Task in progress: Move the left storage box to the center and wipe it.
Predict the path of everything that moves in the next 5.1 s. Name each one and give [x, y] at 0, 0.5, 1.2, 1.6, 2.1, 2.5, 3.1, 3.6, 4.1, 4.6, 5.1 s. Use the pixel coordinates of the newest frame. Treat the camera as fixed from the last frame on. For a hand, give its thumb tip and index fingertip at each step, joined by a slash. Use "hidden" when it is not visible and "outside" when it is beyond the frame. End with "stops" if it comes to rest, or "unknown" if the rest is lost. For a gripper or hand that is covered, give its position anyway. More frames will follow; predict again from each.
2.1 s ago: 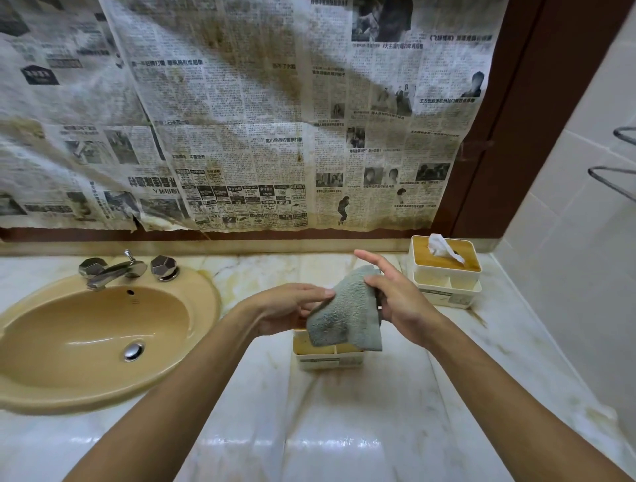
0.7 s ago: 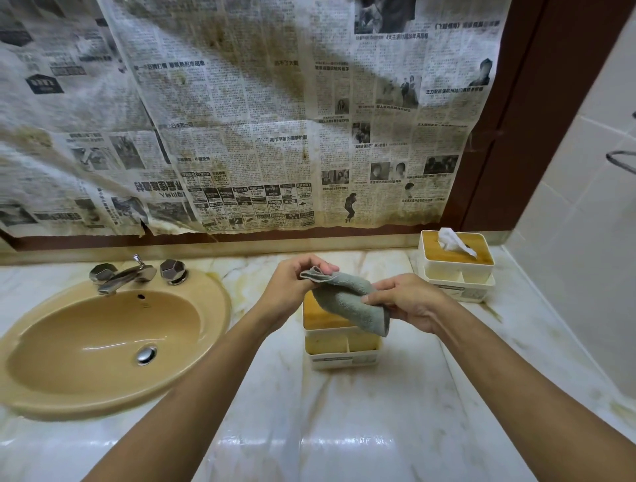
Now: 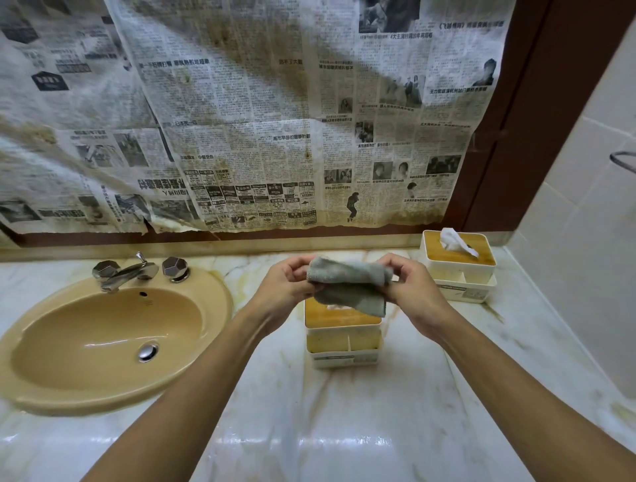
gray-green cleaning cloth: [349, 284] [347, 287] [338, 315] [336, 323] [317, 341] [315, 342] [315, 344] [327, 345] [309, 340] [329, 333] [314, 338]
white tissue storage box with wooden lid: [343, 330] [343, 330] [343, 330] [343, 330] [336, 321] [334, 316] [332, 313] stops
left hand: [323, 291]/[328, 265] [321, 277]/[323, 275] [315, 308]/[316, 299] [313, 325]/[312, 318] [304, 314]/[306, 293] [306, 315]/[308, 288] stops
right hand: [372, 287]/[366, 275] [377, 277]/[368, 270] [356, 317]/[350, 307] [357, 321]/[342, 311] [330, 342]/[317, 328] [325, 338]/[320, 335] [320, 343]/[320, 340] [337, 345]/[331, 341] [320, 337]/[315, 335] [346, 329]/[345, 323] [322, 333]/[318, 330]

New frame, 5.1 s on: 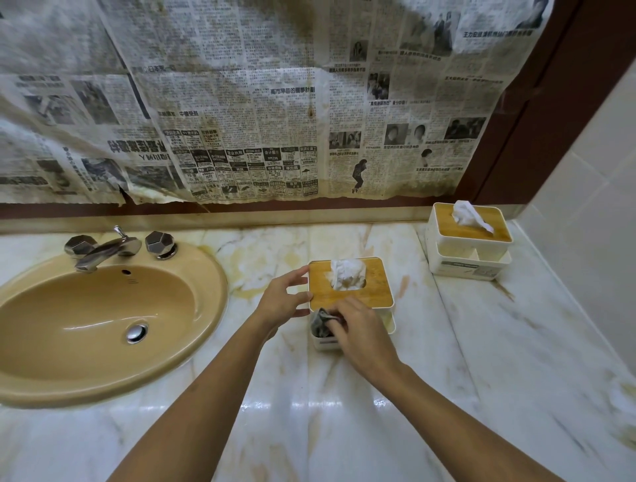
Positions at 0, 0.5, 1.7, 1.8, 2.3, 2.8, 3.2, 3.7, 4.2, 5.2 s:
gray-green cleaning cloth: [322, 324] [323, 327] [360, 330] [360, 327] [384, 306] [386, 322] [381, 321] [367, 330] [362, 330] [361, 329]
right hand: [331, 318]/[326, 314] [337, 326]/[333, 324] [373, 327]/[374, 326] [367, 327]/[369, 322] [390, 296]/[397, 293] [383, 307]/[393, 304] [400, 308]/[396, 315] [369, 338]/[365, 330] [369, 330]/[360, 324] [367, 328]/[362, 322]

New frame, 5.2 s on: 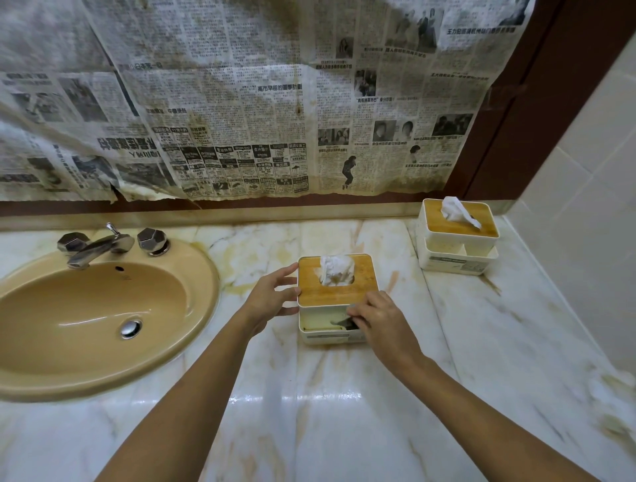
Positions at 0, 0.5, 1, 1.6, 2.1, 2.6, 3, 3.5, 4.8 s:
gray-green cleaning cloth: [348, 323] [354, 321] [363, 296] [363, 288] [357, 258] [362, 281] [361, 274] [359, 263] [381, 305]
white tissue storage box with wooden lid: [338, 296] [337, 297] [338, 297] [337, 297] [338, 297] [337, 298] [338, 298] [339, 298] [328, 313]
left hand: [300, 289]/[299, 265] [299, 288]/[299, 264] [299, 288]/[300, 264] [298, 288]/[299, 264] [297, 288]/[300, 264] [297, 287]/[299, 262] [298, 287]/[299, 262] [297, 286]/[300, 261] [338, 289]/[314, 288]
right hand: [353, 322]/[349, 316] [362, 314]/[357, 307] [385, 269]/[375, 262] [370, 291]/[369, 297] [364, 262]/[363, 244] [366, 285]/[373, 261] [365, 276]/[370, 251] [366, 263]/[369, 245] [386, 296]/[376, 305]

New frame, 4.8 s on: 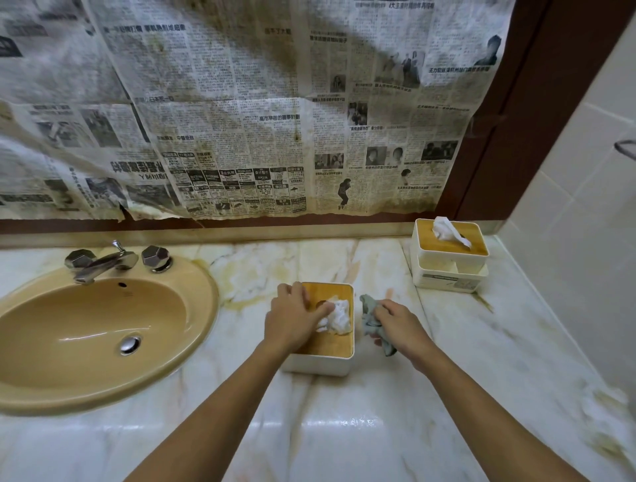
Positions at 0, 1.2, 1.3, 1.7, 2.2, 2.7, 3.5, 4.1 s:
gray-green cleaning cloth: [374, 320] [335, 291] [335, 292] [338, 321] [337, 325] [339, 302] [358, 288] [375, 327]
left hand: [332, 304]/[309, 303] [316, 293]/[300, 289] [325, 299]/[306, 295] [304, 308]/[301, 289] [305, 307]/[300, 286] [306, 307]/[300, 288] [361, 321]/[310, 267] [331, 352]/[327, 280]
right hand: [378, 312]/[369, 320] [337, 296]/[344, 270] [336, 299]/[344, 271] [341, 324]/[346, 295] [341, 337]/[343, 306] [341, 310]/[345, 280] [366, 279]/[356, 272] [379, 310]/[367, 314]

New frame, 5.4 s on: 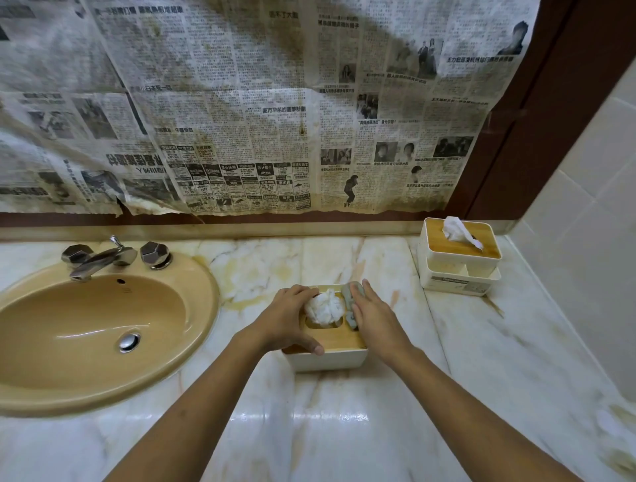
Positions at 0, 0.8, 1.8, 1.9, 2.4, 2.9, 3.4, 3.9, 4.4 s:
gray-green cleaning cloth: [351, 303] [355, 329] [385, 343] [382, 356] [382, 358] [350, 321] [338, 296] stops
left hand: [325, 353]/[317, 289] [326, 350]/[317, 287] [291, 320]/[294, 266] [290, 305]/[296, 274] [347, 305]/[322, 309] [311, 297]/[310, 299] [303, 297]/[301, 303] [301, 295]/[300, 300] [305, 302]/[303, 298]
right hand: [356, 303]/[352, 281] [363, 341]/[358, 306] [386, 324]/[376, 333] [379, 338]/[371, 350] [384, 341]/[366, 347] [360, 315]/[343, 303] [346, 312]/[338, 273] [346, 305]/[338, 270] [350, 304]/[341, 274]

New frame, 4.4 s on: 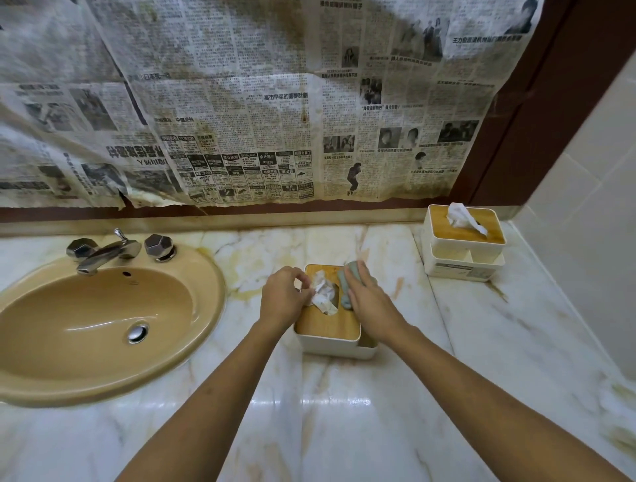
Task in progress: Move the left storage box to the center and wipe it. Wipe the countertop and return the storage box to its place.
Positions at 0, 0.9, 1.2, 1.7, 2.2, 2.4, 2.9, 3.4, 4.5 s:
gray-green cleaning cloth: [348, 282] [303, 278] [266, 292] [225, 291] [223, 286] [230, 284] [238, 287] [252, 306] [237, 263]
white tissue storage box with wooden lid: [333, 312] [362, 317] stops
left hand: [312, 291]/[309, 287] [277, 270]/[282, 261] [247, 276]/[242, 280] [227, 248]/[225, 240] [217, 253]/[216, 245] [210, 252]/[201, 251] [191, 271]/[195, 263] [209, 297]/[211, 292] [197, 274]/[192, 261]
right hand: [355, 292]/[346, 263] [300, 260]/[291, 253] [247, 302]/[249, 273] [230, 270]/[236, 277] [235, 261]/[219, 264] [241, 263]/[232, 261] [275, 251]/[273, 261] [290, 272]/[284, 267] [224, 257]/[221, 240]

